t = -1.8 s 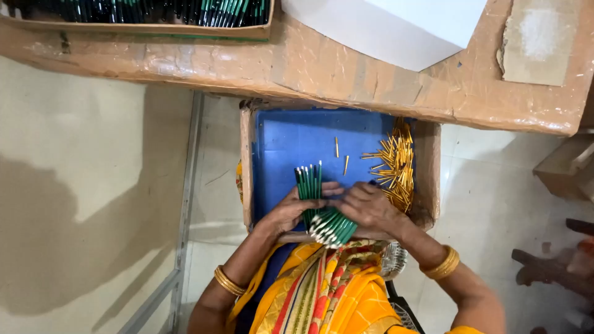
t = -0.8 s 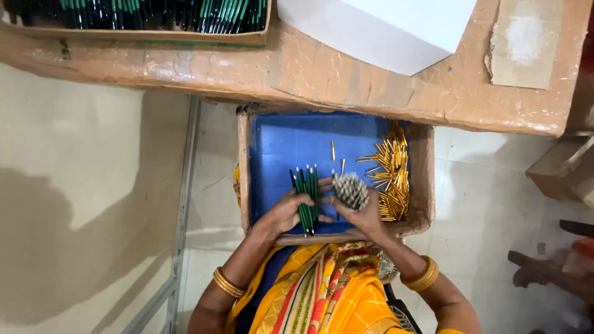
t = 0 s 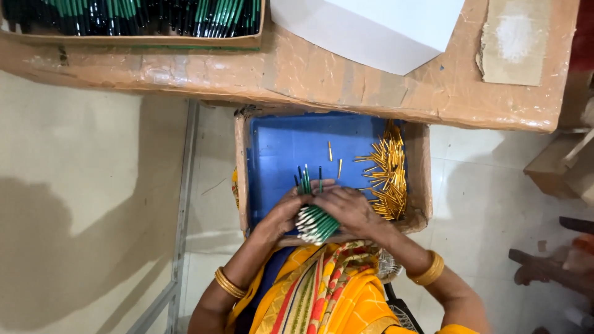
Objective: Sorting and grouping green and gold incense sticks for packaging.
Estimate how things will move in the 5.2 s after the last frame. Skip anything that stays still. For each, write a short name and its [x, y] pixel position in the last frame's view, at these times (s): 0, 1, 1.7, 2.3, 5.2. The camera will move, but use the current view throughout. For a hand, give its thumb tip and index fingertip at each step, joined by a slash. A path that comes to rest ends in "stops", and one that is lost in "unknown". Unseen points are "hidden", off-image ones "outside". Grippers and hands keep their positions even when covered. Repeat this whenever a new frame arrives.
large bundle of green sticks: [318, 224] [339, 176] [336, 175] [322, 179] hidden
left hand: [317, 202]/[332, 183] [317, 199]/[330, 172] [311, 166]/[326, 163] [331, 183]/[331, 172] unknown
right hand: [325, 215]/[312, 196] [326, 192]/[333, 171] [321, 189]/[330, 166] [322, 193]/[317, 192] outside

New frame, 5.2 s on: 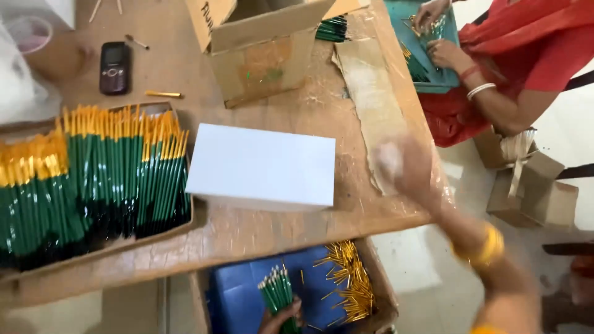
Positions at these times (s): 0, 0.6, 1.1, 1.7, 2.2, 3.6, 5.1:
large bundle of green sticks: hidden [323, 316] [367, 224] [377, 222] [387, 209] [278, 177] [433, 161]
white cardboard box: [263, 167] [263, 167] [263, 167] [278, 211] [257, 152] [136, 161] [248, 194]
right hand: [368, 156]/[372, 145] outside [359, 205]/[361, 208] [375, 201]/[385, 202] [395, 183]/[401, 187] [267, 157]/[282, 160] [457, 129]/[454, 141]

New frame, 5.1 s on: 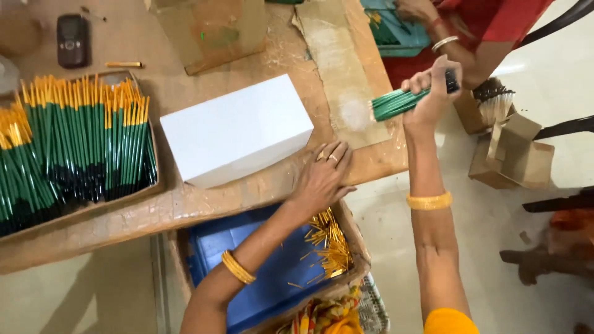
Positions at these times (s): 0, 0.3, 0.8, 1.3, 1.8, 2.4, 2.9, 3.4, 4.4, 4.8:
large bundle of green sticks: [413, 96] [408, 94] [406, 194] [242, 251] [243, 252] [238, 248] [246, 248] [231, 248] [233, 245] [240, 244]
gold metal tip: [259, 224] [259, 224] [259, 224] [259, 224] [262, 204] [271, 221] [258, 222] hidden hidden hidden
gold metal tip: [273, 230] [273, 230] [273, 230] [273, 230] [273, 230] [273, 230] [273, 230] [265, 214] hidden hidden
left hand: [356, 189]/[350, 147] [356, 190]/[350, 145] [352, 213]/[350, 199] [259, 251]/[261, 249] [256, 257]/[259, 253] [257, 250]/[258, 248] [254, 252]/[248, 247] [247, 249]/[250, 242] [250, 249]/[247, 239] [256, 244]/[257, 237]
right hand: [435, 60]/[432, 74] [409, 70]/[414, 83] [406, 200]/[412, 201] [269, 284]/[256, 274] [273, 211]/[268, 205] [284, 208]/[281, 211] [282, 219]/[278, 214] [274, 213]/[273, 210] [304, 201]/[303, 196] [303, 196]/[302, 193]

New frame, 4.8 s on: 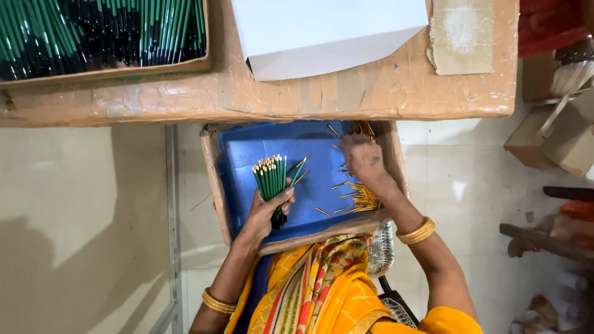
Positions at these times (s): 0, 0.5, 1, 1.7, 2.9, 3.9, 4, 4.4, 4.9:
large bundle of green sticks: [273, 186] [277, 182] [278, 186] [261, 191] [277, 187] [282, 192] [273, 194] [266, 193] [278, 191]
left hand: [291, 189]/[291, 181] [294, 190]/[297, 183] [300, 193]/[300, 187] [281, 197]/[280, 194] [277, 205]/[273, 186] [287, 199]/[283, 190] [280, 201]/[274, 189] [288, 198]/[287, 188] [301, 197]/[302, 191]
right hand: [345, 147]/[345, 144] [332, 151]/[330, 150] [334, 156]/[334, 158] [327, 137]/[328, 129] [350, 127]/[349, 114] [328, 154]/[326, 155] [345, 138]/[345, 132] [344, 137]/[344, 133] [323, 165]/[323, 168]

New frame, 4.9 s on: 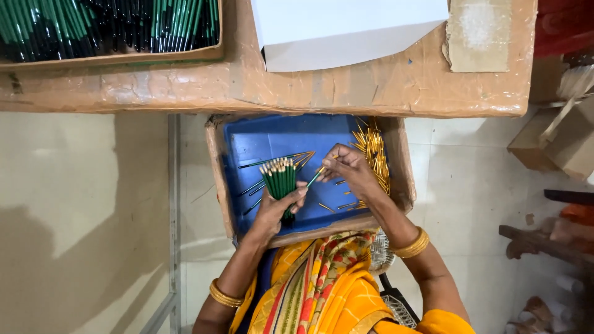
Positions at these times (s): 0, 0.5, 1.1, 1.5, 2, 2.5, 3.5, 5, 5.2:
large bundle of green sticks: [280, 185] [271, 189] [278, 189] [273, 193] [271, 187] [280, 187] [267, 189] [273, 189] [279, 190]
left hand: [304, 191]/[305, 186] [285, 198]/[284, 194] [298, 193]/[301, 188] [283, 197]/[276, 189] [294, 193]/[292, 183] [300, 191]/[303, 186] [286, 193]/[288, 184] [296, 196]/[294, 183] [302, 197]/[301, 186]
right hand: [327, 160]/[327, 163] [358, 129]/[357, 122] [325, 160]/[326, 163] [357, 138]/[356, 126] [351, 134]/[354, 125] [335, 155]/[335, 159] [345, 128]/[347, 121] [338, 148]/[335, 145] [331, 156]/[329, 158]

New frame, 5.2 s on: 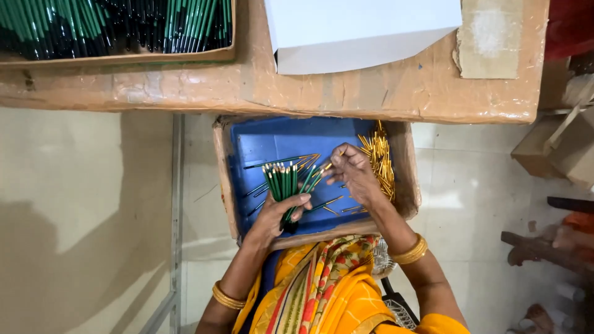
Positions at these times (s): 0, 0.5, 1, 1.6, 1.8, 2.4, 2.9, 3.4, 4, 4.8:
left hand: [305, 196]/[304, 186] [298, 200]/[294, 193] [301, 192]/[300, 181] [309, 195]/[307, 192] [289, 200]/[286, 188] [288, 199]/[285, 186] [305, 189]/[310, 182] [294, 201]/[292, 189] [300, 191]/[303, 182] [286, 200]/[283, 201]
right hand: [335, 157]/[333, 158] [332, 162]/[332, 165] [349, 140]/[352, 136] [332, 165]/[331, 169] [351, 140]/[356, 135] [366, 136]/[361, 123] [343, 157]/[341, 157] [345, 154]/[343, 149] [346, 144]/[344, 144] [356, 126]/[355, 118]

